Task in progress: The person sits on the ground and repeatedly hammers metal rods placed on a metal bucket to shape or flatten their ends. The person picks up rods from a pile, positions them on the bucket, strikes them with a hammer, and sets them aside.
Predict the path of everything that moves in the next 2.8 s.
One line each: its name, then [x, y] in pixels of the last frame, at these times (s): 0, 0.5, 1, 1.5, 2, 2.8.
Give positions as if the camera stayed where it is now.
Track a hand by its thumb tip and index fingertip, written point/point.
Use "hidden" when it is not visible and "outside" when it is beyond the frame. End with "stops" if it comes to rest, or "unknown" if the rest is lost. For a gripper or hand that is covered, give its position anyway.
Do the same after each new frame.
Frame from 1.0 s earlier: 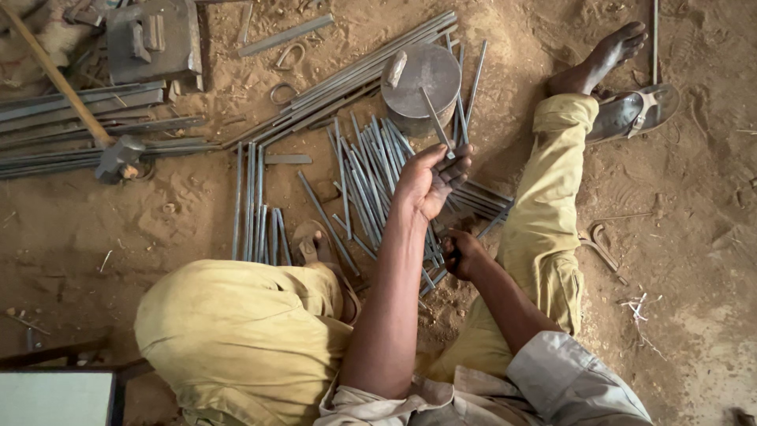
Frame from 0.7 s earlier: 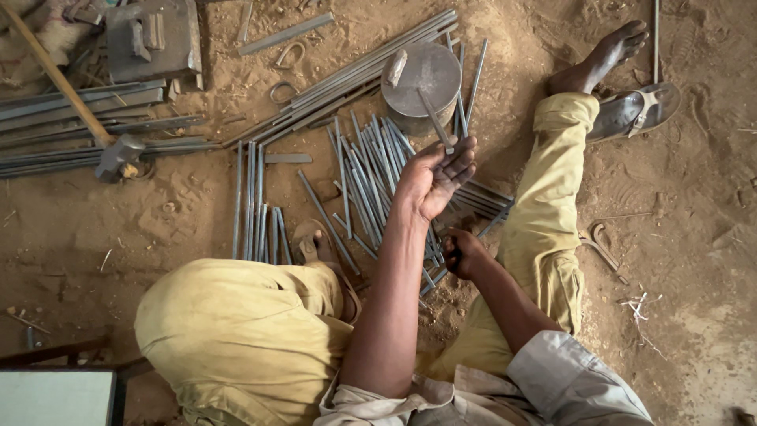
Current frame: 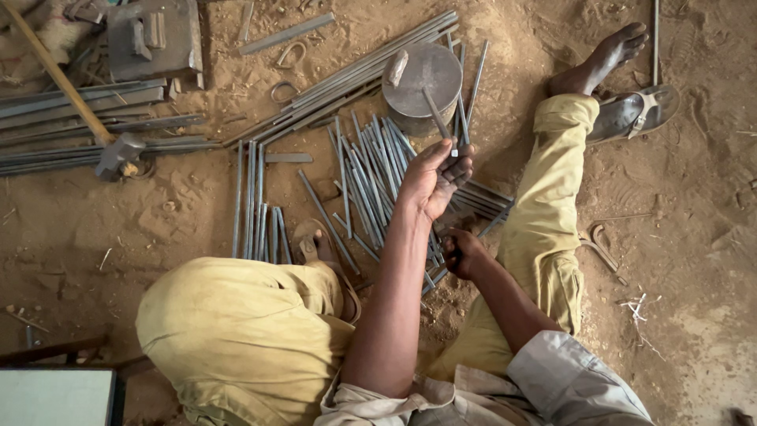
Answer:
short steel rod: [439, 120] [440, 119] [438, 120] [441, 126] [433, 140] [432, 142]
short-handled hammer: [453, 231] [454, 231] [454, 229] [453, 232] [456, 232] [470, 41]
left hand: [446, 141]/[456, 143] [448, 140]/[457, 145] [449, 145]/[454, 147] [453, 168]/[461, 160] [438, 199]/[429, 206] [426, 197]/[433, 211]
right hand: [449, 228]/[453, 239] [450, 229]/[454, 240] [449, 229]/[454, 240] [448, 229]/[453, 240] [451, 232]/[451, 241] [448, 76]/[462, 71]

